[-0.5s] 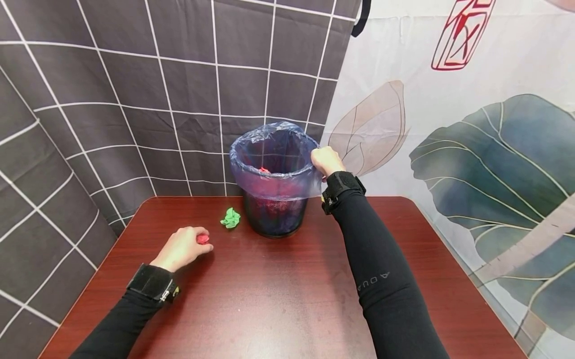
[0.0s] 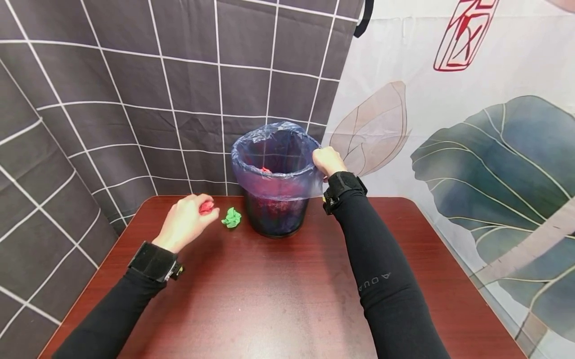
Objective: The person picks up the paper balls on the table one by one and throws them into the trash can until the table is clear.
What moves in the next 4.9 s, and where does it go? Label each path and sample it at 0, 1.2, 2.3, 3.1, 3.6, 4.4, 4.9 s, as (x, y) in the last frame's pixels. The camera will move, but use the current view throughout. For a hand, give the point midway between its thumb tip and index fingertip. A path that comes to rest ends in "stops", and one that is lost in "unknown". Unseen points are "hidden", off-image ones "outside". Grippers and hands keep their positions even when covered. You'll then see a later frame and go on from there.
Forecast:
red crumpled paper ball: (207, 207) (273, 171) stops
green crumpled paper ball: (232, 218) (232, 218) (232, 218) (237, 217) (233, 213) (224, 157) (257, 155)
left hand: (216, 207) (269, 153) (232, 199) (240, 221) (237, 215) (232, 155) (264, 150)

